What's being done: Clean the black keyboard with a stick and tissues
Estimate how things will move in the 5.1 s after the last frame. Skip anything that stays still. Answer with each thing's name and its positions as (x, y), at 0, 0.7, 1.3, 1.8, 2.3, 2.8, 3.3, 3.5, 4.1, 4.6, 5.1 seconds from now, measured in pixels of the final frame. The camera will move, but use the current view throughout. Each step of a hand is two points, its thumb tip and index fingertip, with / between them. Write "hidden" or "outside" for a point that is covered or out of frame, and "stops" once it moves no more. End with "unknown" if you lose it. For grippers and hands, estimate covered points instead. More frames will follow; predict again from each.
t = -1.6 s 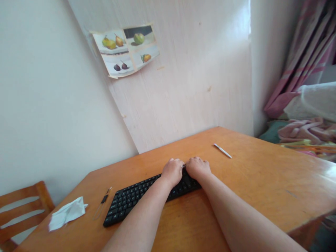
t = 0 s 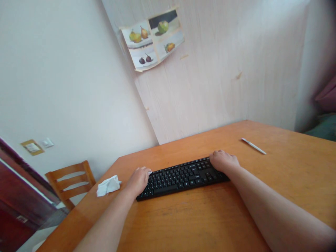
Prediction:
crumpled white tissue wad: (150, 172) (191, 160) (201, 157) (200, 158) (187, 162) (173, 165) (159, 169) (154, 171) (146, 173) (166, 163) (198, 161)
left hand: (150, 172)/(152, 175) (191, 160)/(193, 162) (202, 159)/(202, 160) (199, 161)/(199, 163) (187, 165)/(187, 166) (173, 168)/(174, 169) (160, 172)/(160, 174) (155, 173)/(155, 175) (146, 175)/(146, 177) (166, 165)/(168, 167) (198, 162)/(199, 164)

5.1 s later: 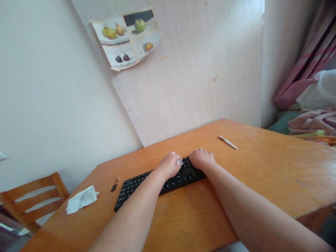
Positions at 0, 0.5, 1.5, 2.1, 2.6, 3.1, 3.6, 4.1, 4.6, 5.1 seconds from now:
crumpled white tissue wad: (180, 162) (167, 169) (136, 181) (119, 188) (165, 166) (186, 163) (166, 173) (147, 180) (132, 187) (114, 196)
left hand: (180, 163)/(182, 165) (168, 170)/(169, 172) (136, 183)/(138, 184) (119, 189)/(122, 191) (166, 167)/(168, 168) (185, 164)/(188, 167) (166, 174)/(168, 175) (146, 182)/(149, 183) (132, 189)/(135, 190) (115, 196)/(119, 196)

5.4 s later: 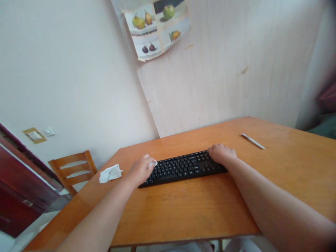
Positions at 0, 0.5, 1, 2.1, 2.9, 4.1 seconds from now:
crumpled white tissue wad: (153, 164) (209, 158) (196, 163) (156, 171) (136, 174) (200, 167)
left hand: (155, 165)/(156, 165) (207, 158)/(209, 160) (195, 164)/(197, 166) (156, 172)/(159, 173) (137, 175)/(140, 176) (198, 168)/(202, 169)

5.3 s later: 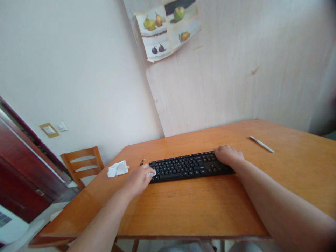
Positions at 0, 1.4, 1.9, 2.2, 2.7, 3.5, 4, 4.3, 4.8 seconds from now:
crumpled white tissue wad: (153, 173) (214, 171) (185, 173) (165, 175) (155, 177) (138, 188) (154, 191) (167, 193) (199, 187)
left hand: (153, 174)/(155, 176) (212, 172)/(215, 175) (184, 175)/(187, 177) (165, 177)/(168, 178) (154, 179)/(158, 179) (141, 178)/(141, 175) unknown
right hand: (216, 149)/(219, 151) (216, 149)/(219, 151) (217, 149)/(219, 151) (217, 149)/(219, 151) (217, 149)/(219, 152) (218, 146)/(221, 148) (195, 151)/(191, 148) (167, 193)/(165, 180) (199, 184)/(197, 180)

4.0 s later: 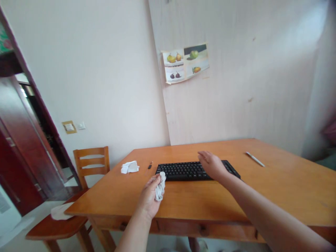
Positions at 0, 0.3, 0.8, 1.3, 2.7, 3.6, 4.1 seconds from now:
crumpled white tissue wad: (166, 184) (177, 185) (202, 183) (235, 168) (210, 172) (206, 167) (208, 170)
black keyboard: (196, 171) (196, 171) (196, 171) (193, 170) (187, 181) stops
right hand: (200, 156)/(197, 154) (178, 183)/(175, 176) (203, 180)/(200, 179) (236, 164)/(235, 164) (213, 174)/(210, 174) (207, 166)/(206, 167) (210, 172)/(210, 173)

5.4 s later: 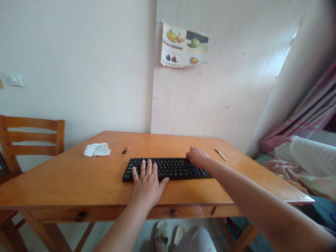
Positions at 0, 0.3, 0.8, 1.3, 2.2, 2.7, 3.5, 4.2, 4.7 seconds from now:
crumpled white tissue wad: (187, 157) (187, 158) (189, 159) (189, 163) (197, 166) (191, 155) (196, 166) (201, 165) (194, 156)
right hand: (189, 157)/(187, 159) (189, 158)/(187, 160) (190, 159)/(187, 158) (192, 164)/(191, 165) (199, 168)/(196, 168) (193, 156)/(191, 157) (199, 168)/(196, 169) (202, 168)/(199, 168) (195, 158)/(193, 159)

